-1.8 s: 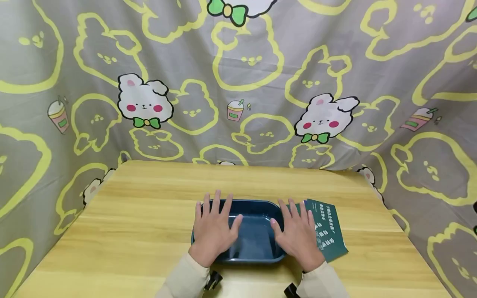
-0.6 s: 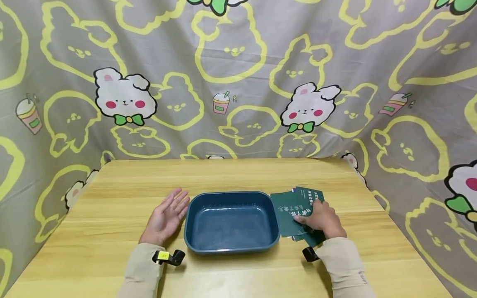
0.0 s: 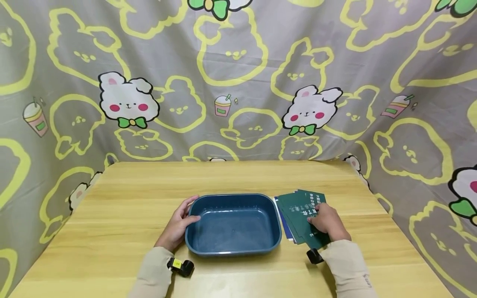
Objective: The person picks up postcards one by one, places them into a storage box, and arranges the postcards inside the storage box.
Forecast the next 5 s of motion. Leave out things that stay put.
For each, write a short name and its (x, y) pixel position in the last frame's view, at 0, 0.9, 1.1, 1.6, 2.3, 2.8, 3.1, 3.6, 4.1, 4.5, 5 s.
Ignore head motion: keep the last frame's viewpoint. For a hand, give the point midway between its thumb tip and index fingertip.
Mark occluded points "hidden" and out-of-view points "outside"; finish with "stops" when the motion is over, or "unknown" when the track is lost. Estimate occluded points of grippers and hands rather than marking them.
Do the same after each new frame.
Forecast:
green postcard with faded lettering and bold 有了你: (301, 214) (310, 206) (309, 202) (303, 194) (291, 186) (273, 192) (264, 197) (256, 206) (254, 211) (250, 214) (250, 220)
right hand: (314, 216) (323, 205) (322, 201) (319, 194) (308, 190) (290, 194) (282, 199) (272, 204) (269, 209) (267, 213) (267, 217)

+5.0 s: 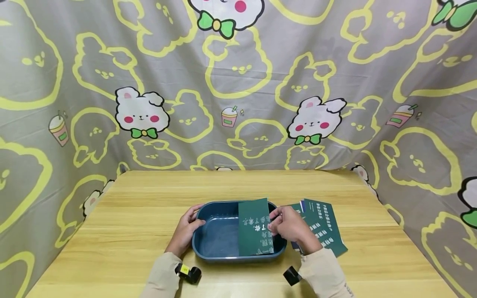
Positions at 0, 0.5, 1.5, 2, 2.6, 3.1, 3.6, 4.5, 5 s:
green postcard with faded lettering and bold 有了你: (255, 227) (256, 229) (255, 232) (252, 233) stops
right hand: (272, 225) (270, 228) (271, 231) (268, 231) (253, 239) (253, 239) (254, 239) (255, 245) (255, 235)

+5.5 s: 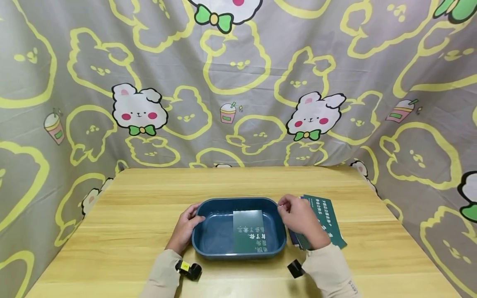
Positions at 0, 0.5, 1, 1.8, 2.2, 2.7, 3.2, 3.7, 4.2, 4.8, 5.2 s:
green postcard with three text lines 你特别好: (323, 232) (323, 232) (317, 229) (315, 227) (316, 224) (314, 214) (303, 205) (301, 199) (283, 202) (266, 208) (259, 215)
right hand: (280, 208) (307, 212) (320, 225) (326, 220) (324, 211) (324, 203) (317, 196) (316, 192) (298, 195) (280, 199) (271, 204)

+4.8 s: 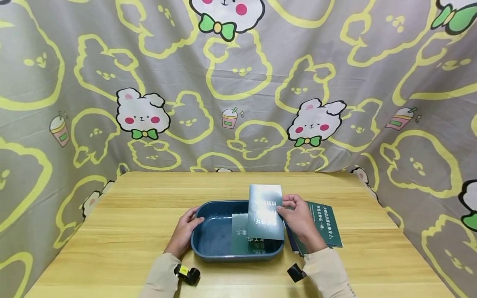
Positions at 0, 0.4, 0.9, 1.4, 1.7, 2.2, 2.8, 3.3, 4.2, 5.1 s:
green postcard with three text lines 你特别好: (266, 212) (259, 219) (253, 226) (252, 229) (251, 231) stops
right hand: (281, 204) (271, 208) (265, 217) (262, 225) (260, 226) (257, 232) (253, 245) (246, 245) (254, 234) (325, 214)

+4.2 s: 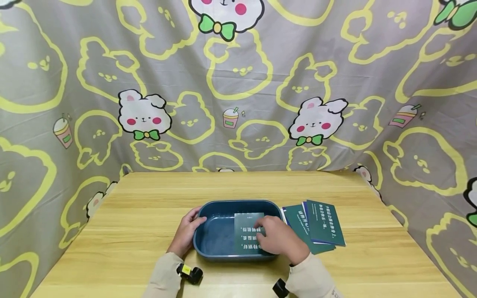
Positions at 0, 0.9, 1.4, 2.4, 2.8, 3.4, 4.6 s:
green postcard with two text lines 夕阳总会落在你身上: (325, 223) (324, 223) (325, 223) (325, 219) (326, 214) (320, 208) (310, 201)
right hand: (255, 234) (328, 213) (334, 229) (337, 220) (341, 213) (336, 207) (325, 199)

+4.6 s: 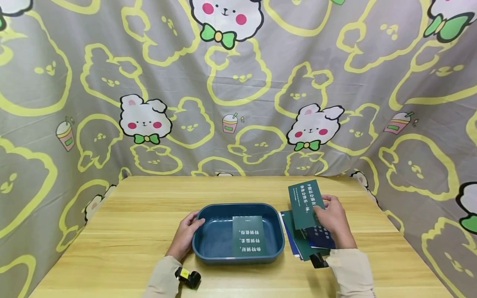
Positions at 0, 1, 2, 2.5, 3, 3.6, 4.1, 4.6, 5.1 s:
green postcard with two text lines 夕阳总会落在你身上: (308, 204) (291, 203) (276, 207) (268, 210) (260, 216) (253, 222) (251, 229) stops
right hand: (322, 202) (306, 202) (290, 205) (282, 209) (272, 213) (264, 220) (261, 225) (257, 230) (256, 233)

